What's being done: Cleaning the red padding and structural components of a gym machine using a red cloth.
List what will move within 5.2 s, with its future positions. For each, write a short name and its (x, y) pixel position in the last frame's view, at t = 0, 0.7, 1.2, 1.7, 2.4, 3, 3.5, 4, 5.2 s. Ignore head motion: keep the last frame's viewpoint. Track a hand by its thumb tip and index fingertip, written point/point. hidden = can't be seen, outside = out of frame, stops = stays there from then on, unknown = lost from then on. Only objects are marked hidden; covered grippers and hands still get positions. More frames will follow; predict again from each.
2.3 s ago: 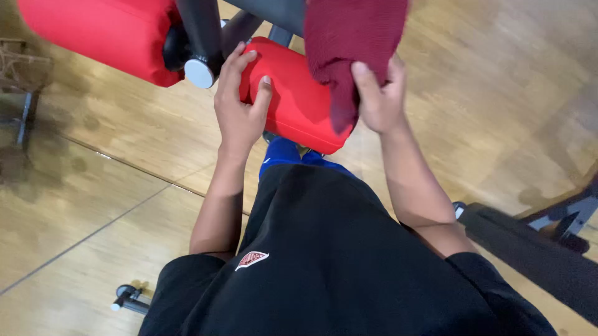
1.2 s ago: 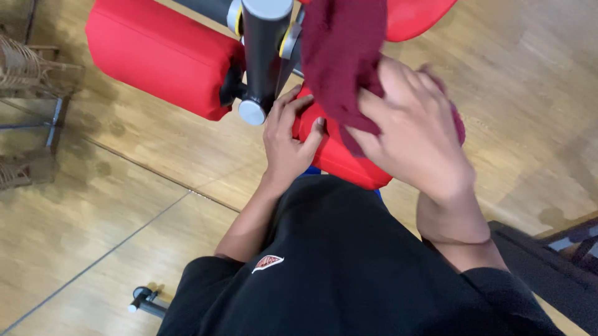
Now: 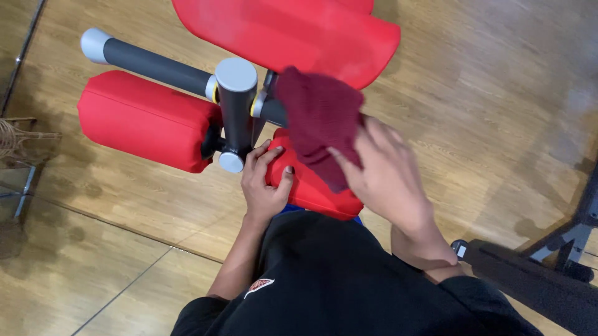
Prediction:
dark red cloth: (320, 117) (286, 101) (414, 132) (351, 130) (345, 153) (372, 182) (400, 157) (362, 134) (373, 127)
right hand: (333, 153)/(341, 128) (259, 129)/(282, 98) (456, 138)/(452, 161) (377, 123)/(370, 147) (351, 154)/(353, 150) (355, 138)/(352, 135) (404, 130)/(418, 122) (382, 132)/(381, 131) (366, 157)/(374, 138)

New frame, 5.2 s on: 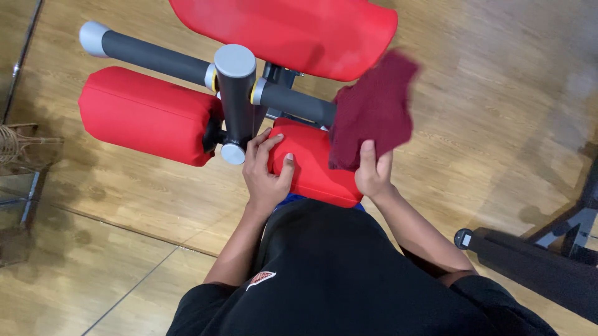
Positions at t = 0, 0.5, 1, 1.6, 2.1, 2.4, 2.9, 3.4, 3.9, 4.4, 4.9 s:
dark red cloth: (374, 112) (369, 115) (368, 116) (365, 117) (366, 116) (367, 116) (362, 116) (362, 108) (380, 97) (357, 103) (356, 117)
right hand: (367, 143)/(375, 123) (371, 139)/(375, 119) (369, 139)/(370, 124) (359, 137)/(365, 122) (354, 136)/(362, 125) (354, 137)/(362, 125) (354, 130)/(364, 112) (348, 133)/(360, 111) (415, 85)/(385, 80) (351, 129)/(356, 112) (357, 102)/(358, 104)

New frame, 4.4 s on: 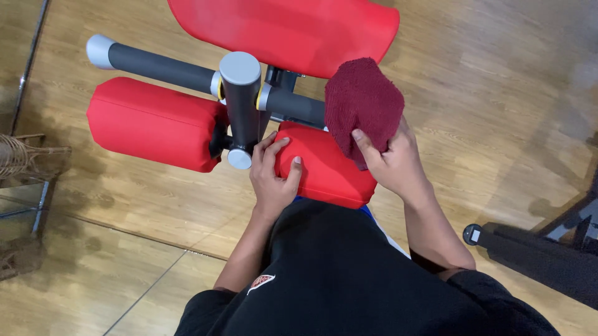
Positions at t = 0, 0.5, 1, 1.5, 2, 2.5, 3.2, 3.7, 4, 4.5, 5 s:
dark red cloth: (363, 105) (362, 119) (367, 92) (365, 113) (365, 131) (363, 104) (325, 85) (316, 79) (320, 82) (357, 104) (364, 116)
right hand: (357, 131)/(362, 114) (362, 103)/(363, 105) (346, 139)/(365, 116) (360, 121)/(359, 111) (355, 102)/(339, 104) (363, 120)/(366, 120) (289, 123)/(314, 95) (267, 128)/(292, 104) (298, 144)/(305, 121) (357, 121)/(357, 110) (366, 110)/(359, 116)

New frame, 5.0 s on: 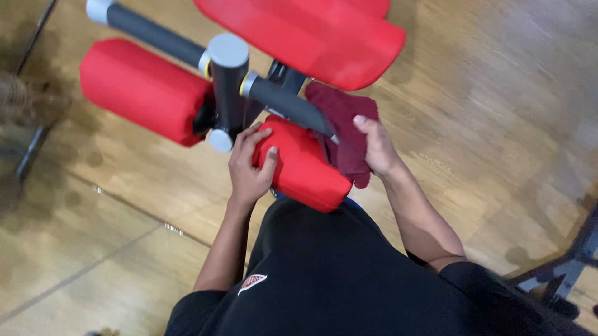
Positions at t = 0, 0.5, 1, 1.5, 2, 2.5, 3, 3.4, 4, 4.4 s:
dark red cloth: (348, 126) (389, 120) (352, 159) (368, 142) (337, 166) (362, 157) (360, 133) (363, 149) stops
left hand: (273, 148)/(270, 131) (265, 174)/(245, 158) (301, 173)/(245, 158) (325, 173)/(272, 146) (316, 150)/(319, 149) (296, 156)/(297, 147) (301, 139)/(301, 133) (317, 126)/(314, 131) (321, 126)/(317, 127) (321, 127)/(318, 126)
right hand: (350, 120)/(343, 125) (392, 106)/(381, 96) (345, 137)/(343, 156) (377, 146)/(380, 150) (342, 218)/(338, 212) (363, 185)/(359, 189) (349, 179)/(356, 160) (349, 187)/(350, 181) (345, 181)/(339, 182) (361, 168)/(350, 160)

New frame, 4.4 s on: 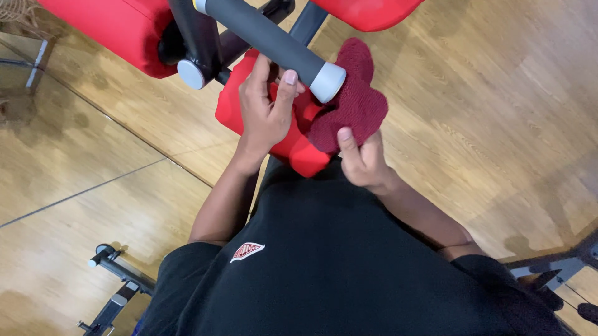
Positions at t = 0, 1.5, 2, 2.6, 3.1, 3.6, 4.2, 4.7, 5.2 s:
dark red cloth: (353, 103) (362, 96) (352, 112) (338, 116) (342, 114) (340, 116) (339, 116) (355, 99) (286, 37)
left hand: (291, 71)/(293, 69) (299, 80)/(294, 91) (304, 87)/(294, 95) (304, 85)/(295, 94) (305, 86)/(296, 95) (318, 97)/(300, 94) (320, 102)/(302, 94) (308, 93)/(295, 90) (259, 122)/(250, 117)
right hand: (345, 131)/(336, 119) (338, 117)/(343, 118) (345, 135)/(342, 129) (318, 136)/(323, 125) (318, 138)/(318, 130) (320, 134)/(323, 127) (321, 137)/(324, 133) (349, 115)/(344, 112) (261, 96)/(292, 86)

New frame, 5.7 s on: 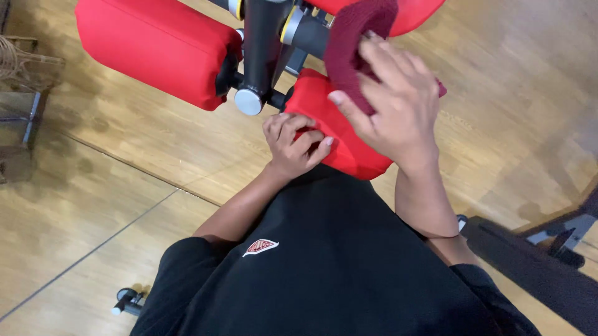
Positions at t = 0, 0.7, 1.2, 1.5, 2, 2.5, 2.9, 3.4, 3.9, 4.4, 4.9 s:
dark red cloth: (360, 51) (393, 102) (393, 98) (373, 96) (361, 82) (352, 93) (312, 78) (313, 84) (315, 86) (315, 87) (316, 91)
left hand: (330, 134)/(318, 139) (299, 137)/(280, 109) (299, 131)/(283, 103) (278, 104)/(287, 96) (283, 95)/(282, 91) (282, 114)/(283, 111) (273, 110)/(279, 115) (270, 117)/(276, 121) (252, 131)/(259, 134) (255, 120)/(263, 123) (256, 101)/(265, 106)
right hand: (331, 90)/(350, 79) (363, 161)/(375, 173) (368, 148)/(377, 167) (317, 152)/(334, 162) (308, 128)/(321, 136) (258, 125)/(271, 109) (258, 115)/(276, 106) (254, 123)/(272, 103) (257, 118)/(272, 101) (256, 111)/(273, 99) (257, 110)/(273, 99)

